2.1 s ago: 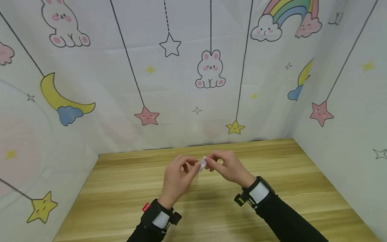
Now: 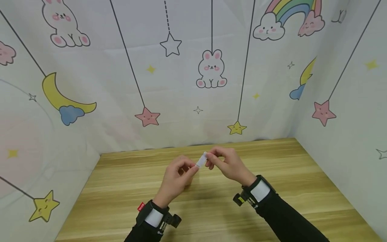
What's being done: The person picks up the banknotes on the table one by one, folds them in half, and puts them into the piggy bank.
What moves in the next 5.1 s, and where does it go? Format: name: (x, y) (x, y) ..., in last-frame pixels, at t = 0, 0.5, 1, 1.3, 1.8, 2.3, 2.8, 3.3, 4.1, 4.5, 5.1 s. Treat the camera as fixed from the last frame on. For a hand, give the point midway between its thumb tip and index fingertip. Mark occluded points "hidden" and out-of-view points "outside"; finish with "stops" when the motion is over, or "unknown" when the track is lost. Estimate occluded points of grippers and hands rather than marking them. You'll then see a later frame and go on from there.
folded pale purple 5-yuan banknote: (201, 161) (198, 159) (197, 159) (191, 154) (183, 154) (183, 155) (180, 155) (181, 158) hidden hidden hidden
left hand: (194, 167) (191, 165) (190, 164) (180, 157) (174, 159) (176, 163) stops
right hand: (203, 157) (199, 159) (196, 161) (190, 155) (183, 153) (183, 153) (179, 154) (180, 159) (179, 160) (178, 157) (181, 161)

